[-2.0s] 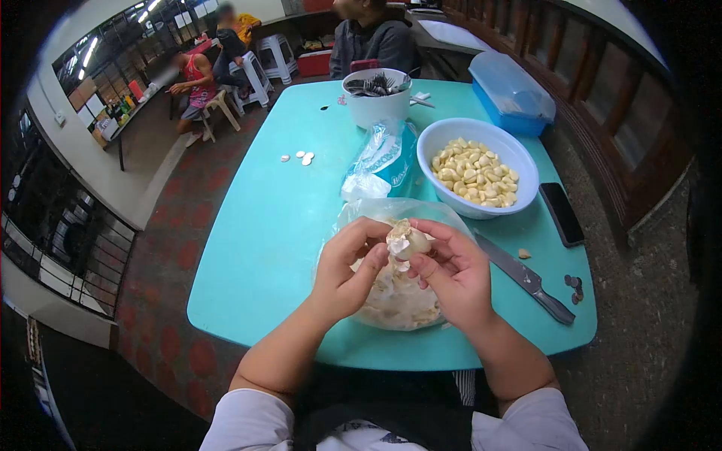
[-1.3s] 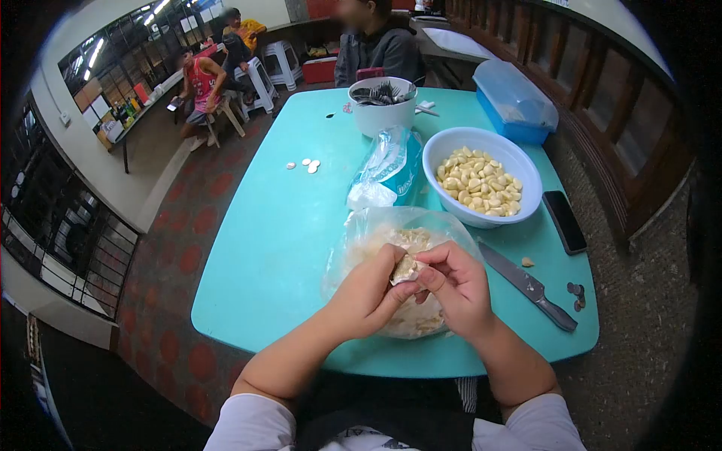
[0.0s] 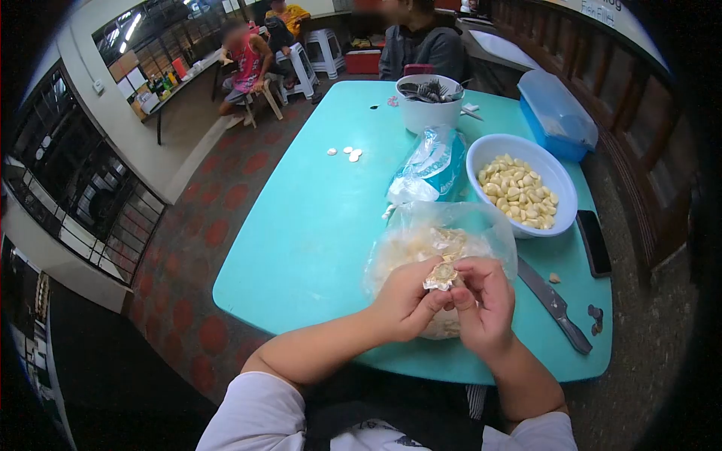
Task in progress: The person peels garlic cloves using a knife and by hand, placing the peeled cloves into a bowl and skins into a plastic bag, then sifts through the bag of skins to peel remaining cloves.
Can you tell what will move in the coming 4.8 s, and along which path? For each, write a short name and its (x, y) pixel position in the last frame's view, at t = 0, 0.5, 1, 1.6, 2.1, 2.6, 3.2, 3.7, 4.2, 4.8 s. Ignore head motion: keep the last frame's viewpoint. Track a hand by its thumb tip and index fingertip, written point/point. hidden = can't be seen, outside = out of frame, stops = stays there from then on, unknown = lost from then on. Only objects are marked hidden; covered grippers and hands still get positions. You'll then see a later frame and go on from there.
piece of garlic bulb: (442, 276) (447, 271) (452, 270) (450, 263) (447, 261) (443, 262) (446, 258) (449, 254) (421, 240) (441, 244)
small garlic clove: hidden hidden hidden (492, 262) hidden hidden hidden hidden (605, 257) (581, 266)
left hand: (454, 295)/(456, 279) (456, 288)/(461, 279) (456, 282)/(466, 281) (433, 253)/(446, 279) (438, 252)/(438, 284) (441, 266)/(449, 285) (442, 249)/(450, 267) (436, 244)/(444, 267) (414, 231)/(426, 244) (434, 241)/(439, 229)
right hand: (453, 288)/(457, 268) (462, 274)/(461, 264) (480, 251)/(464, 259) (502, 233)/(477, 237) (448, 278)/(452, 244) (452, 275)/(454, 243) (466, 253)/(458, 244) (459, 258)/(462, 244) (615, 244)/(601, 243) (560, 289)/(565, 271)

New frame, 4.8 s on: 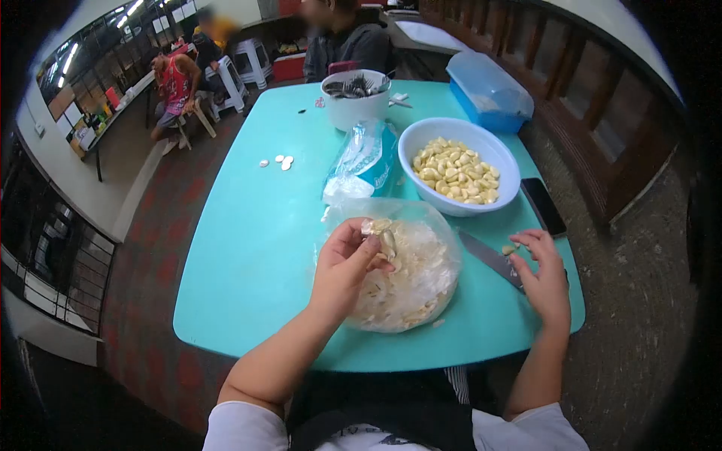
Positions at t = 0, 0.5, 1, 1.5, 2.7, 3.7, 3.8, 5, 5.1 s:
piece of garlic bulb: (381, 238) (384, 242) (397, 245) (390, 240) (396, 243) hidden hidden hidden hidden
small garlic clove: (532, 232) (518, 240) stops
slender garlic clove: hidden hidden hidden hidden (394, 243) hidden hidden (530, 264) (530, 264)
left hand: (374, 237)/(377, 223) (376, 247)/(377, 239) (380, 238)/(388, 232) (382, 240)/(381, 229) (382, 240)/(385, 223) (406, 283)/(417, 272) (402, 278)/(410, 266) (398, 266)/(391, 252) (404, 270)/(405, 251)
right hand: (516, 258)/(518, 240) (381, 253)/(378, 227) (422, 220)/(410, 224) (400, 240)/(396, 226) (395, 253)/(397, 232) (550, 241)/(550, 237) (540, 248)/(541, 246) (443, 259)/(445, 263) (439, 253)/(439, 253)

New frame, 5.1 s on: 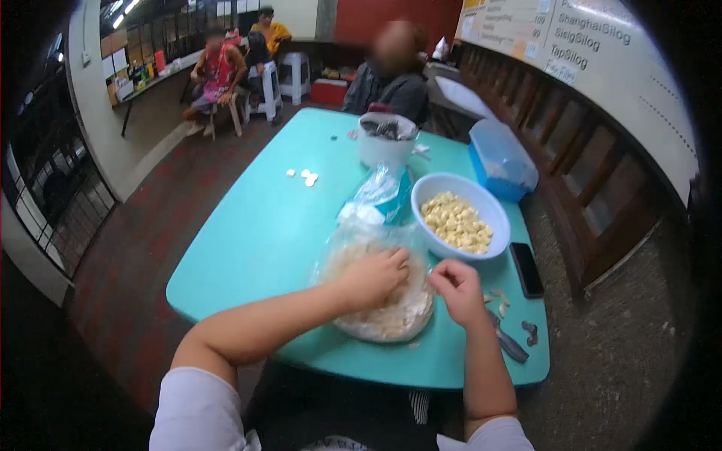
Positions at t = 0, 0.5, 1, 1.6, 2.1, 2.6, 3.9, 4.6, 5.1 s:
clear plastic bag of garlic skins: (381, 291) (385, 294) (412, 297) (405, 306) (410, 309) (409, 306) (404, 286) (414, 277) (413, 273)
left hand: (395, 290)/(399, 275) (393, 290)/(412, 276) (418, 293)/(424, 279) (419, 309)/(415, 304) (431, 297)/(420, 296) (419, 305)/(420, 298) (398, 274)/(416, 240) (399, 259)/(416, 239) (391, 224)/(405, 230)
right hand: (427, 280)/(428, 280) (431, 284)/(437, 281) (474, 282)/(472, 284) (443, 284)/(450, 281) (443, 290)/(451, 290) (439, 294)/(446, 293) (438, 292)/(445, 268) (442, 296)/(448, 265) (456, 279)/(451, 255)

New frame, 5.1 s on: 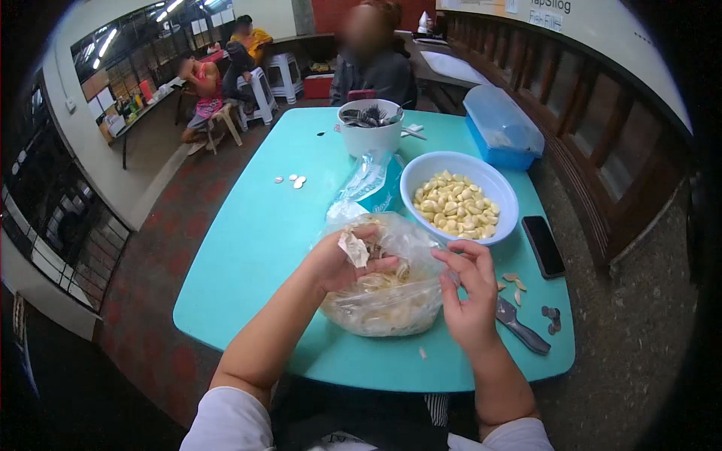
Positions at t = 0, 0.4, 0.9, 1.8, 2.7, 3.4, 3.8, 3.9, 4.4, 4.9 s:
clear plastic bag of garlic skins: (384, 284) (380, 286) (379, 286) (380, 287) (367, 289) (373, 287) (372, 279) stops
left hand: (370, 223)/(389, 227) (364, 222)/(388, 225) (360, 219)/(389, 228) (360, 226)/(389, 231) (375, 259)/(390, 235) (383, 265)/(390, 235) (389, 269)/(397, 246) (388, 267)/(395, 248) (389, 268)/(387, 257) (380, 265)/(390, 246)
right hand: (450, 279)/(436, 253) (445, 276)/(437, 253) (444, 278)/(437, 257) (445, 276)/(430, 257) (395, 264)/(387, 251) (405, 269)/(412, 260) (405, 268)/(413, 261) (404, 266)/(410, 260) (433, 244)/(435, 239) (528, 272)/(531, 270)

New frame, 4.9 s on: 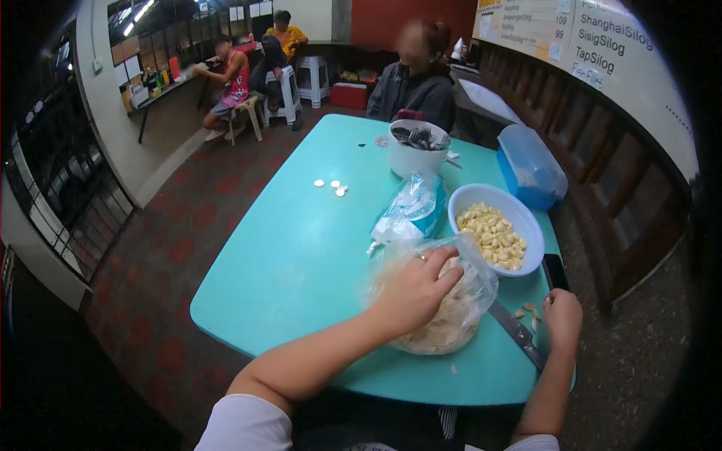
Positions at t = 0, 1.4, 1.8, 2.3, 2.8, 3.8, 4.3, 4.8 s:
clear plastic bag of garlic skins: (438, 298) (440, 307) (463, 314) (473, 359) (457, 347) (460, 353) (424, 339) (397, 325)
left hand: (443, 285)/(458, 269) (436, 292)/(446, 281) (442, 273)/(440, 259) (427, 385)/(460, 356) (457, 353)/(465, 336) (431, 339)/(450, 328) (419, 329)/(440, 319) (418, 343)/(423, 335)
right hand: (550, 302)/(552, 301) (489, 323)/(504, 318) (529, 339)/(541, 344) (533, 384)/(546, 386) (562, 376)/(567, 369) (566, 388)/(570, 382) (535, 355)/(538, 353) (491, 320)/(490, 315)

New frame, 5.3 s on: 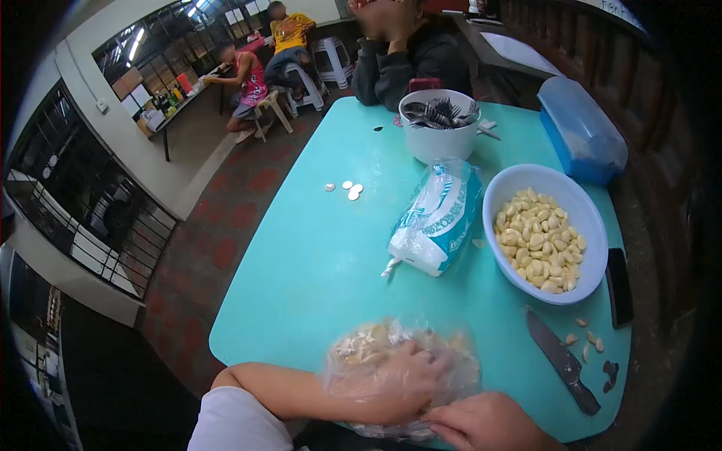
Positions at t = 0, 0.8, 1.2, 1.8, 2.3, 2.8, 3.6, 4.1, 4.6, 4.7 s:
clear plastic bag of garlic skins: (400, 374) (387, 382) (378, 380) (433, 369) (455, 344) (440, 354) (421, 358) (420, 363) (418, 358) (419, 358)
left hand: (427, 395)/(432, 381) (419, 392)/(431, 377) (407, 382)/(413, 367) (448, 370)/(475, 342) (475, 343)/(484, 322) (461, 363)/(466, 347) (447, 367)/(454, 324) (452, 365)/(454, 319) stops
right hand: (439, 432)/(436, 417) (442, 422)/(441, 409) (456, 406)/(457, 395) (541, 368)/(543, 352) (414, 419)/(417, 417) (460, 399)/(468, 390) (450, 402)/(461, 393) unknown

